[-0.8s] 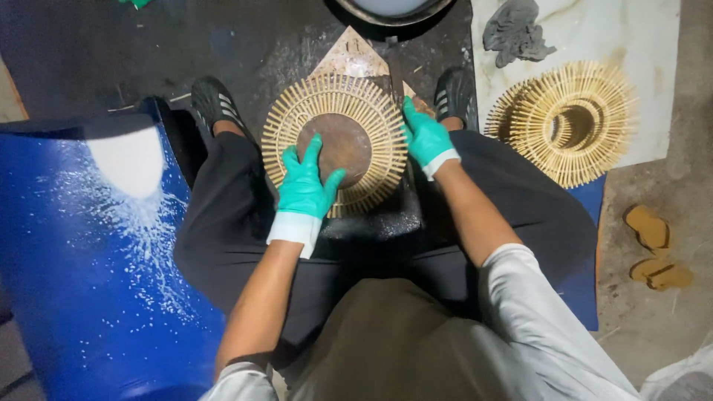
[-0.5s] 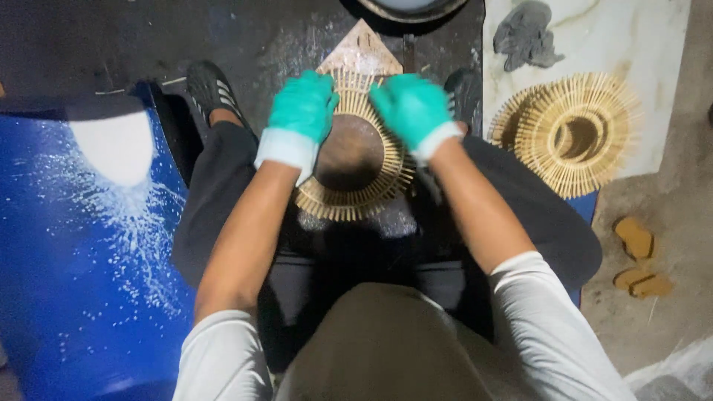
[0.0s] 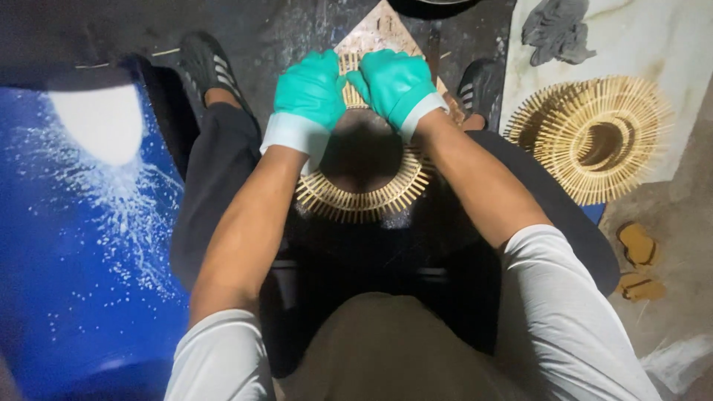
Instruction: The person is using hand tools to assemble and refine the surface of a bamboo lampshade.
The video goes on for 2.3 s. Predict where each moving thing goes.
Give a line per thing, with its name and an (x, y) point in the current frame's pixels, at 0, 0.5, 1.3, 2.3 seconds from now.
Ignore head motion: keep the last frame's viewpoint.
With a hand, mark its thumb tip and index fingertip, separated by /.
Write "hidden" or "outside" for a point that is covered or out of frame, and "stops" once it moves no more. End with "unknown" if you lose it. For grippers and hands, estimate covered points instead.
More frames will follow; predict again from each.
left hand: (341, 84)/(331, 69) (368, 125)/(349, 74) (362, 123)/(332, 79) (348, 144)/(310, 87)
right hand: (350, 79)/(370, 76) (384, 94)/(404, 99) (381, 86)/(411, 87) (408, 90)/(434, 92)

